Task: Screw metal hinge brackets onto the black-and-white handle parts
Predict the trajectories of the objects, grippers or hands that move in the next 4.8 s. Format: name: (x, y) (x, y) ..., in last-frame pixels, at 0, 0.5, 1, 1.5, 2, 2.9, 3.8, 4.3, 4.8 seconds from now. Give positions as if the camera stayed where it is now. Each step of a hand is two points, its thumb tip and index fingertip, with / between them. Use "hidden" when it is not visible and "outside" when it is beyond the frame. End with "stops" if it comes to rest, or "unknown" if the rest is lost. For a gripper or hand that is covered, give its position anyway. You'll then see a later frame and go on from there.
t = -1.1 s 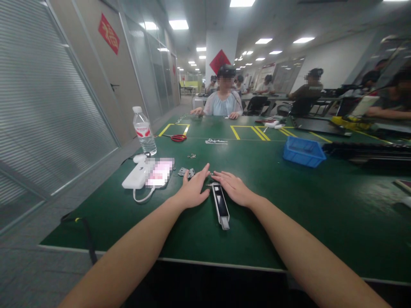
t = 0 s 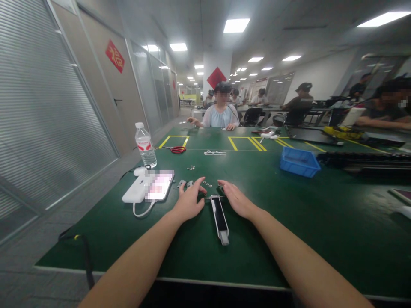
left hand: (202, 200)/(206, 179) (201, 198)/(208, 184) (204, 194)/(208, 183) (210, 196)/(213, 187) (213, 197)/(215, 190) (209, 200)/(210, 199) stops
right hand: (224, 184)/(216, 182) (222, 186)/(217, 190) (218, 192)/(214, 189) (216, 196)/(213, 195) (215, 200)/(216, 195) (225, 198)/(221, 194) (221, 199)/(217, 193) (220, 200)/(217, 195) (220, 201)/(219, 198)

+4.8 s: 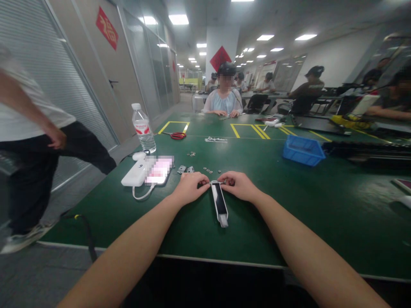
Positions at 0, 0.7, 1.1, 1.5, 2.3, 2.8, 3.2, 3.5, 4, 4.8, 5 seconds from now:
left hand: (209, 186)/(209, 185) (209, 188)/(210, 177) (211, 192)/(214, 166) (213, 192)/(217, 169) (200, 183)/(205, 171) (202, 180)/(207, 173) (205, 181)/(208, 177) (205, 181)/(208, 176) (205, 183)/(209, 178) (202, 183)/(208, 180) (201, 184)/(208, 179)

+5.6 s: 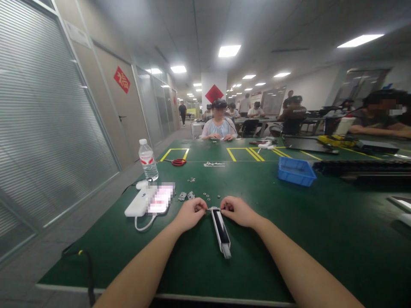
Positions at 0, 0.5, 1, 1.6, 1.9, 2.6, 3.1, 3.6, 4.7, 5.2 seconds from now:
left hand: (204, 212)/(207, 210) (208, 212)/(209, 210) (208, 213)/(209, 206) (210, 212)/(211, 208) (210, 213)/(211, 209) (209, 214)/(211, 212) (208, 214)/(210, 212) (208, 215)/(211, 211) (207, 218)/(208, 192) (199, 209)/(205, 199)

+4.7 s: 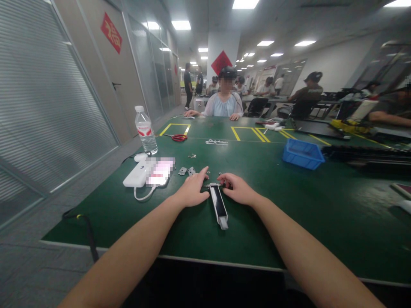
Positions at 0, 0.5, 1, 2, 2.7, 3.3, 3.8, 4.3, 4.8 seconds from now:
left hand: (206, 193)/(209, 168) (198, 184)/(205, 174) (199, 184)/(204, 179) (199, 185)/(199, 185) (199, 185)/(199, 185) (204, 182)/(208, 176) (210, 185)/(213, 181) (210, 182)/(213, 178) (210, 185)/(211, 186)
right hand: (226, 190)/(218, 182) (226, 190)/(218, 182) (226, 190)/(217, 183) (225, 190)/(217, 183) (226, 190)/(217, 183) (220, 185)/(217, 183) (216, 185)/(215, 187) stops

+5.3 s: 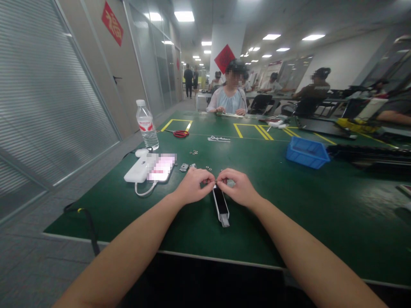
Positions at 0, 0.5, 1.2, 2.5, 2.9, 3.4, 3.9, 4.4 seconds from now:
right hand: (219, 182)/(219, 185) (219, 182)/(219, 186) (220, 184)/(220, 186) (229, 180)/(229, 182) (226, 183)/(227, 184) (225, 183)/(226, 184) stops

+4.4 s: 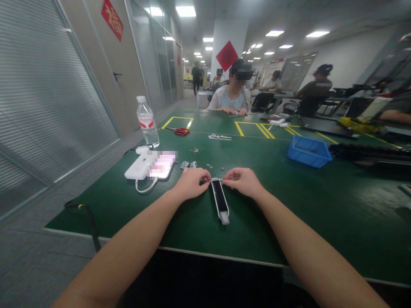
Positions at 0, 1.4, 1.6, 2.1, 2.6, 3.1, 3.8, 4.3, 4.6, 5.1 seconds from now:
left hand: (208, 184)/(210, 182) (208, 184)/(210, 182) (207, 184)/(210, 182) (208, 184)/(210, 182) (209, 185)/(210, 182) (210, 185)/(211, 182) (209, 185)/(210, 181) (211, 184)/(210, 182) (210, 186)/(212, 178) (202, 176)/(210, 158)
right hand: (223, 182)/(225, 180) (222, 184)/(221, 179) (223, 182)/(220, 178) (222, 182)/(219, 172) (221, 184)/(218, 173) (221, 183)/(218, 175) (222, 183)/(219, 177) stops

